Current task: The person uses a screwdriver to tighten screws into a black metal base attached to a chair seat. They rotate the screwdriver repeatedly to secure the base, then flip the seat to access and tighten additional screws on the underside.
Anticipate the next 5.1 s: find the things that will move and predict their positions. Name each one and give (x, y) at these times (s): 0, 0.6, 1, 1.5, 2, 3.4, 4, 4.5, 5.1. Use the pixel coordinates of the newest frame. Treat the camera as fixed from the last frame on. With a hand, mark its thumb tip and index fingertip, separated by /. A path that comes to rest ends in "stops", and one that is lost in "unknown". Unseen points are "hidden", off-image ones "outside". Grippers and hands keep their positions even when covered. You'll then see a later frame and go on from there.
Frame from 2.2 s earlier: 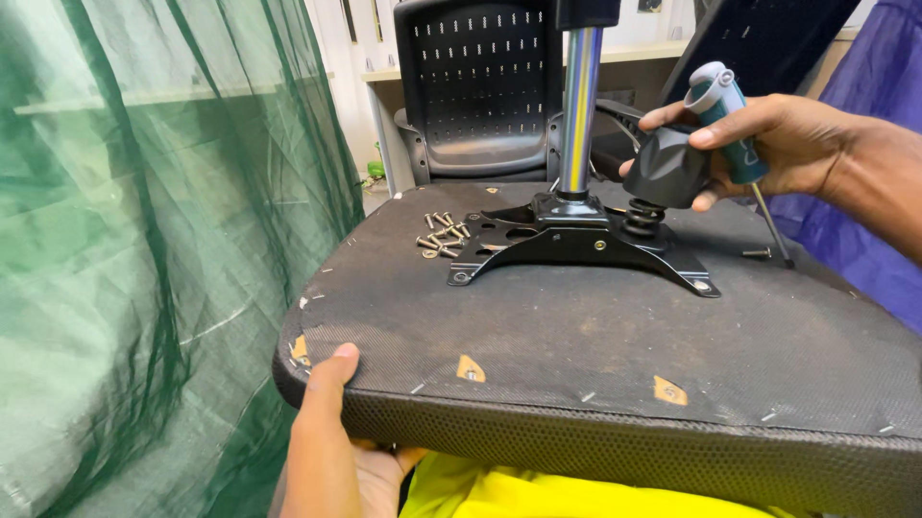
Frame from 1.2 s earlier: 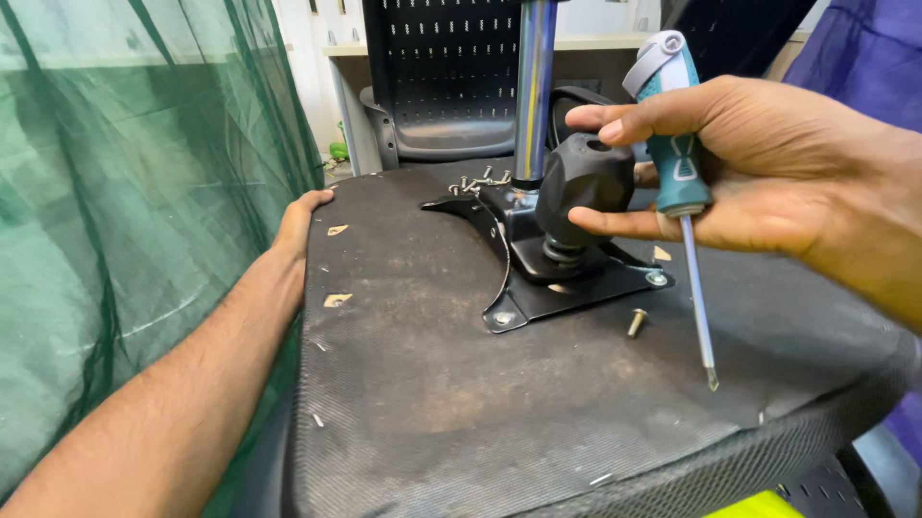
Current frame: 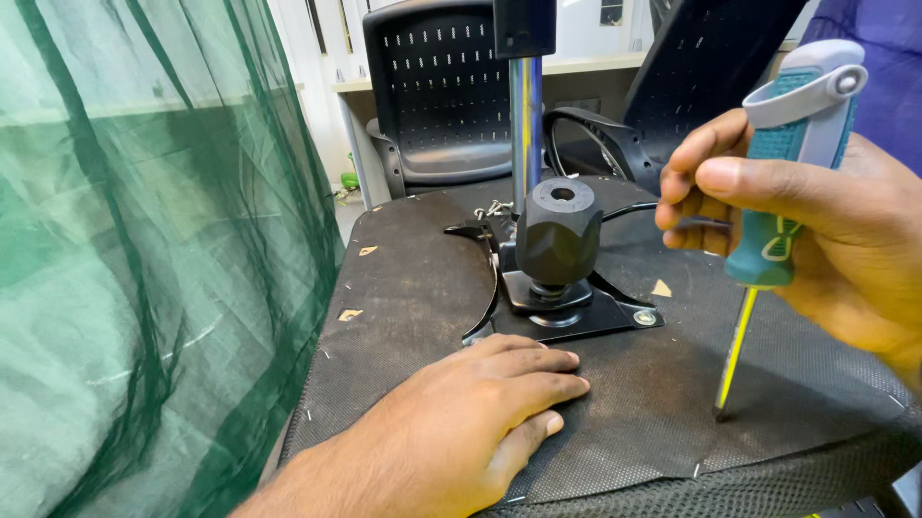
teal and grey screwdriver: (769, 223) (771, 213) (740, 201) (741, 202) (744, 149) (685, 160) (502, 196) (508, 204) (509, 205)
left hand: (564, 428)/(589, 388) (504, 378)/(528, 366) (478, 199)/(486, 188) (495, 205)/(502, 191) (474, 254)/(460, 236) (471, 345)/(505, 292) (483, 352)/(504, 318) (485, 356)/(504, 323) (496, 354)/(497, 343)
right hand: (715, 169)/(688, 169) (712, 168)/(698, 152) (686, 156)/(674, 147) (693, 141)/(676, 133) (781, 42)/(729, 50) (729, 40)/(652, 83) (471, 134)/(463, 130) (482, 129)/(470, 129) (478, 131)/(470, 119)

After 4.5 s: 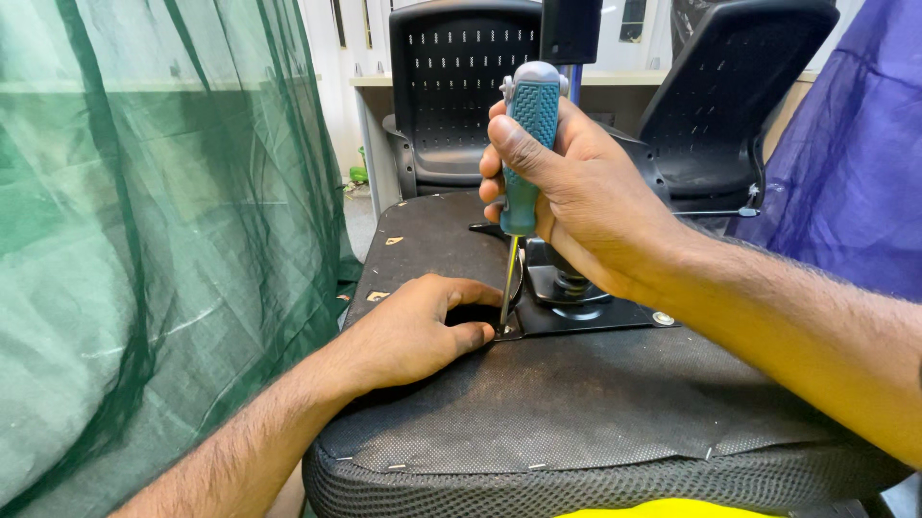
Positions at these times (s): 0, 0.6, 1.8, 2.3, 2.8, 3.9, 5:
teal and grey screwdriver: (521, 194) (522, 195) (507, 196) (513, 209) (515, 198) (512, 218) (511, 212)
left hand: (488, 336)/(506, 308) (498, 334)/(499, 325) (522, 107)/(502, 53) (544, 154)/(465, 51) (516, 156)/(482, 81) (540, 173)/(494, 99) (533, 180)/(485, 96)
right hand: (504, 124)/(491, 124) (501, 126)/(491, 116) (510, 144)/(501, 105) (492, 115)/(508, 81) (536, 81)/(512, 62) (499, 134)/(517, 59) (512, 114)/(525, 67)

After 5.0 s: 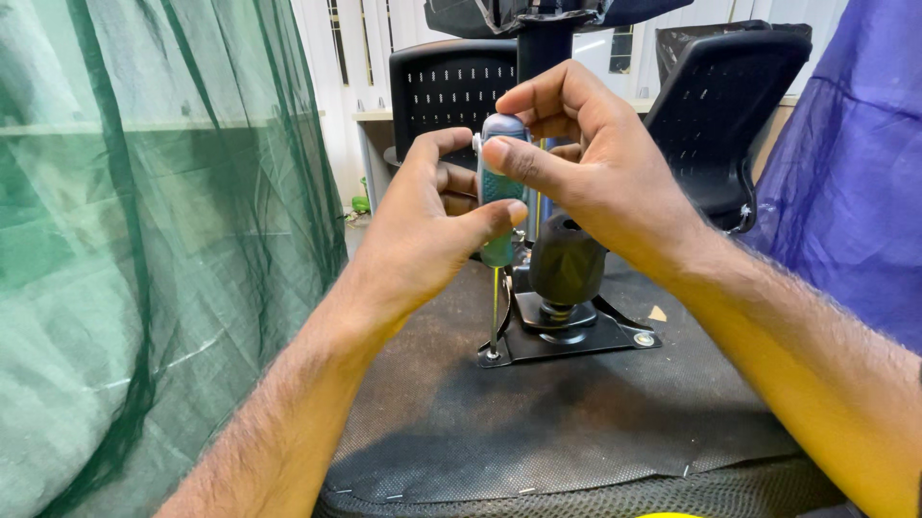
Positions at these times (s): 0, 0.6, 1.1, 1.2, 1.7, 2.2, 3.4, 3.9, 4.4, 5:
left hand: (517, 210)/(474, 136) (502, 204)/(507, 177) (511, 200)/(504, 175) (501, 198)/(508, 176) (521, 202)/(497, 179) (502, 193)/(509, 177) (506, 192)/(502, 172) (499, 188)/(501, 172) (499, 188)/(501, 167) (511, 189)/(496, 171)
right hand: (495, 155)/(506, 113) (528, 137)/(509, 112) (513, 137)/(513, 117) (528, 127)/(515, 115) (491, 148)/(517, 111) (528, 120)/(512, 102) (503, 141)/(504, 99) (505, 124)/(497, 101) (520, 121)/(498, 103) (493, 145)/(504, 104)

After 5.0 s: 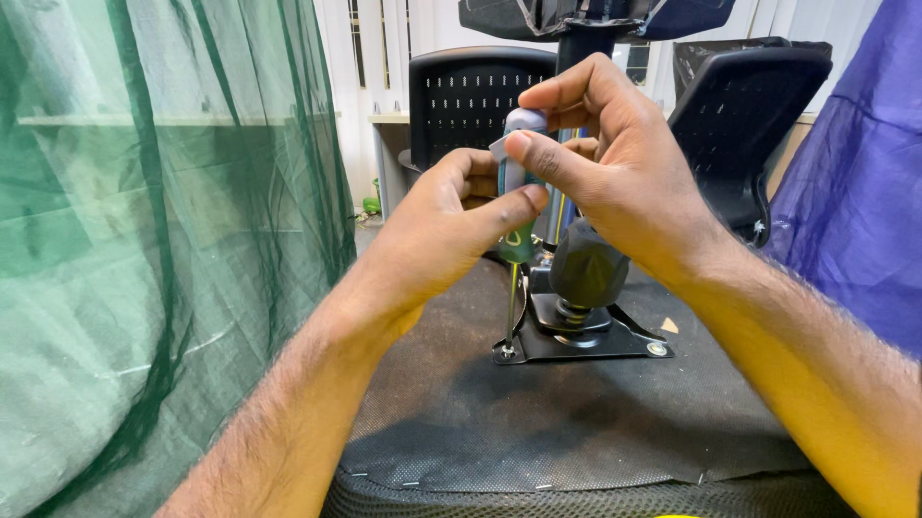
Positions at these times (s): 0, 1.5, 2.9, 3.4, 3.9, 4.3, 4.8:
left hand: (537, 193)/(520, 175) (533, 185)/(522, 165) (535, 197)/(514, 173) (540, 210)/(508, 189) (524, 199)/(528, 175) (549, 209)/(518, 185) (534, 203)/(531, 193)
right hand: (522, 149)/(534, 109) (536, 130)/(528, 105) (529, 139)/(531, 107) (520, 147)/(536, 103) (543, 123)/(522, 101) (524, 137)/(529, 107) (532, 124)/(526, 105)

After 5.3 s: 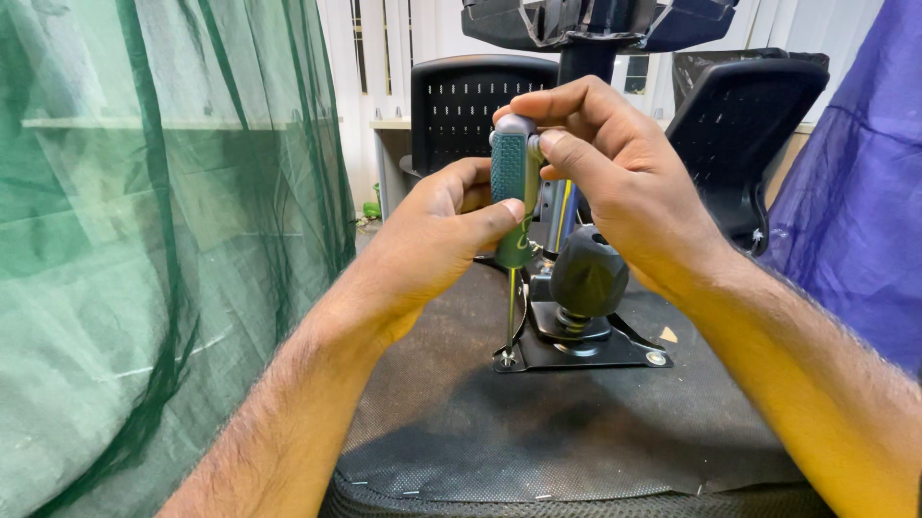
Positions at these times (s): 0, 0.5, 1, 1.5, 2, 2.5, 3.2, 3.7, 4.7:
left hand: (526, 201)/(530, 176) (544, 214)/(523, 194) (538, 210)/(521, 190) (518, 200)/(529, 176) (542, 211)/(520, 183) (528, 207)/(519, 186) (532, 203)/(525, 175) (518, 193)/(527, 167) (531, 210)/(527, 185)
right hand: (542, 136)/(518, 110) (505, 167)/(531, 119) (534, 136)/(522, 115) (546, 131)/(524, 112) (526, 146)/(528, 118) (530, 140)/(525, 115) (534, 134)/(522, 114) (550, 137)/(526, 112) (537, 136)/(529, 112)

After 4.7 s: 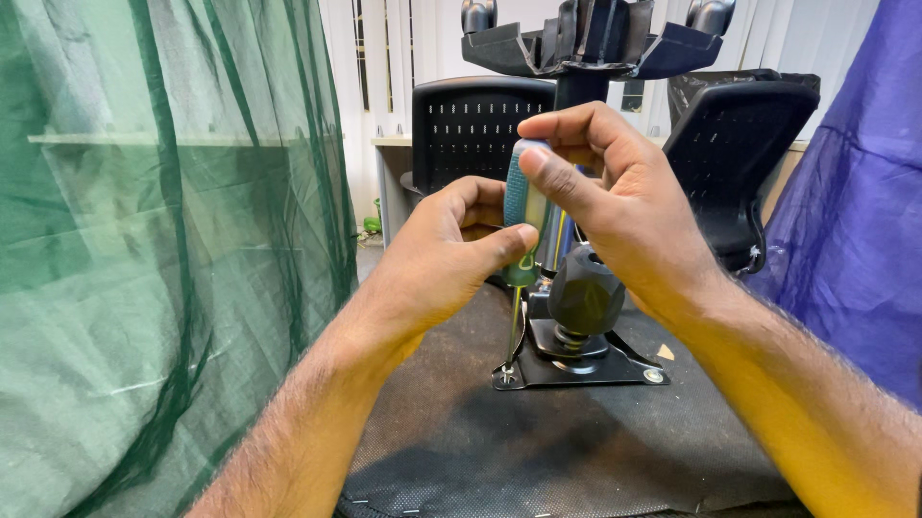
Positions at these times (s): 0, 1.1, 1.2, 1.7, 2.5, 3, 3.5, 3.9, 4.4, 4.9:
left hand: (530, 231)/(526, 206) (545, 235)/(518, 185) (532, 221)/(517, 181) (545, 240)/(525, 187) (544, 239)/(523, 190) (525, 227)/(515, 175) (540, 229)/(520, 181) (526, 227)/(519, 180) (536, 223)/(523, 185) (549, 242)/(522, 214)
right hand: (536, 161)/(528, 137) (525, 175)/(534, 137) (535, 165)/(531, 135) (518, 178)/(534, 137) (521, 178)/(537, 136) (560, 149)/(544, 134) (538, 169)/(549, 134) (563, 154)/(542, 126) (545, 153)/(530, 124) (513, 181)/(529, 134)

